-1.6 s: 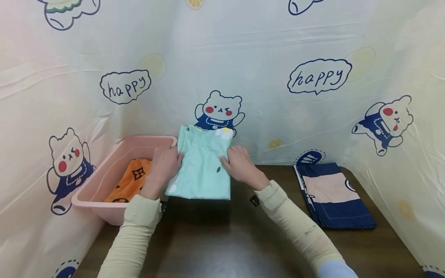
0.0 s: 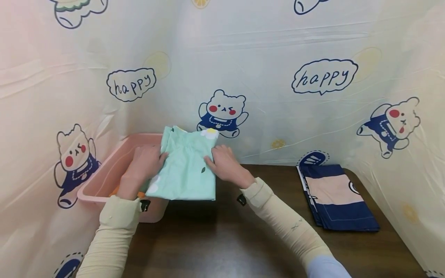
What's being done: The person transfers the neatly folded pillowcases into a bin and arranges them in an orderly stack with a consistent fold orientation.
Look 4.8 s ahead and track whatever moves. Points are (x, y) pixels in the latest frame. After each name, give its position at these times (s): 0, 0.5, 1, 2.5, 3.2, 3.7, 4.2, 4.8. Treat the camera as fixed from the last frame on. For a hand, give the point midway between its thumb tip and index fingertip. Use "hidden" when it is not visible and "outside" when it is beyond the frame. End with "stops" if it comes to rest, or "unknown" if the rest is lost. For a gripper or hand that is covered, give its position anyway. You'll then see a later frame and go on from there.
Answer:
mint green floral pillowcase: (186, 164) (178, 165) (170, 163) (155, 161) (151, 161) (148, 165) (143, 163) (139, 161)
left hand: (156, 156) (149, 155) (141, 152) (127, 143) (123, 146) (119, 153) (114, 155) (110, 152)
right hand: (201, 159) (195, 162) (188, 160) (174, 159) (170, 159) (165, 163) (162, 162) (158, 162)

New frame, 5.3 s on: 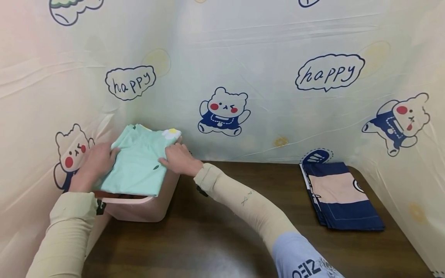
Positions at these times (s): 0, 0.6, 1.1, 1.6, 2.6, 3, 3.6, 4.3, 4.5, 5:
mint green floral pillowcase: (138, 161) (135, 160) (135, 162) (135, 165) (135, 175) stops
left hand: (108, 152) (105, 152) (105, 153) (105, 155) (152, 164) (204, 186) (243, 202) (281, 203) (292, 204) (307, 199)
right hand: (158, 160) (155, 160) (154, 162) (152, 166) (197, 175) (229, 189) (275, 185) (329, 179) (341, 181) (352, 197)

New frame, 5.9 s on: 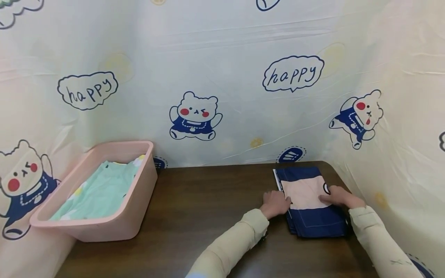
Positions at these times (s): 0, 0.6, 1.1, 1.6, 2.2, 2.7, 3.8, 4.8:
navy and pink pillowcase: (309, 199) (309, 200) (305, 199) (299, 197) (295, 195) (293, 194) (280, 196) (267, 194)
left hand: (279, 203) (282, 204) (275, 202) (268, 197) (266, 194) (263, 195) (253, 195) (240, 194)
right hand: (319, 199) (316, 201) (313, 201) (309, 197) (307, 195) (305, 193) (294, 195) (282, 193)

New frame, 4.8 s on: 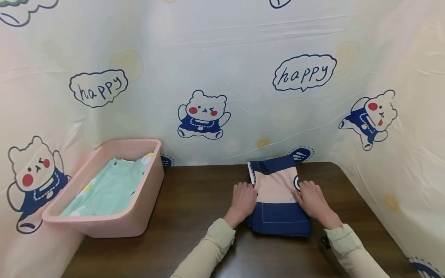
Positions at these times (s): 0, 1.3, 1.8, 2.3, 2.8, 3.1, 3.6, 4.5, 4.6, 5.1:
navy and pink pillowcase: (277, 195) (264, 195) (255, 198) (249, 199) (244, 199) (240, 197) (236, 194) (227, 194) (226, 194) (220, 193)
left hand: (247, 194) (235, 192) (227, 196) (220, 197) (214, 195) (211, 194) (206, 192) (198, 192) (196, 192) (191, 189)
right hand: (290, 193) (276, 195) (269, 198) (263, 200) (257, 198) (253, 196) (248, 192) (240, 192) (239, 191) (234, 191)

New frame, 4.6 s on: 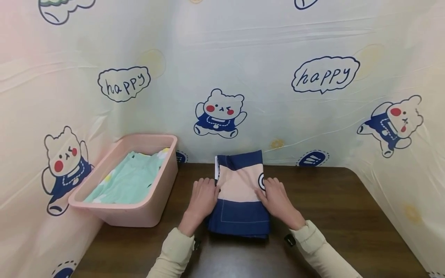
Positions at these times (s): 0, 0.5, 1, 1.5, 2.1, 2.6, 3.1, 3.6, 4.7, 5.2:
navy and pink pillowcase: (239, 192) (233, 191) (227, 186) (221, 186) (212, 182) (206, 180) (199, 177) (191, 169) (176, 159) (170, 157)
left hand: (210, 189) (205, 185) (198, 180) (190, 178) (180, 174) (173, 173) (167, 168) (156, 159) (141, 145) (136, 142)
right hand: (252, 191) (247, 190) (242, 186) (236, 186) (228, 183) (222, 182) (219, 180) (211, 173) (194, 162) (189, 160)

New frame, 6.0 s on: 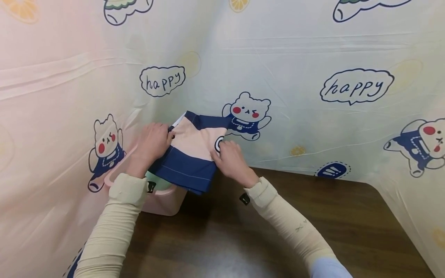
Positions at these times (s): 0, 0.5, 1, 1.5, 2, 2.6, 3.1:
navy and pink pillowcase: (193, 151) (188, 151) (183, 151) (179, 150) (173, 149) (168, 150) (162, 151)
left hand: (163, 133) (157, 134) (154, 135) (149, 134) (144, 135) (140, 135) (132, 136)
right hand: (209, 155) (203, 154) (200, 154) (196, 153) (190, 151) (184, 152) (180, 153)

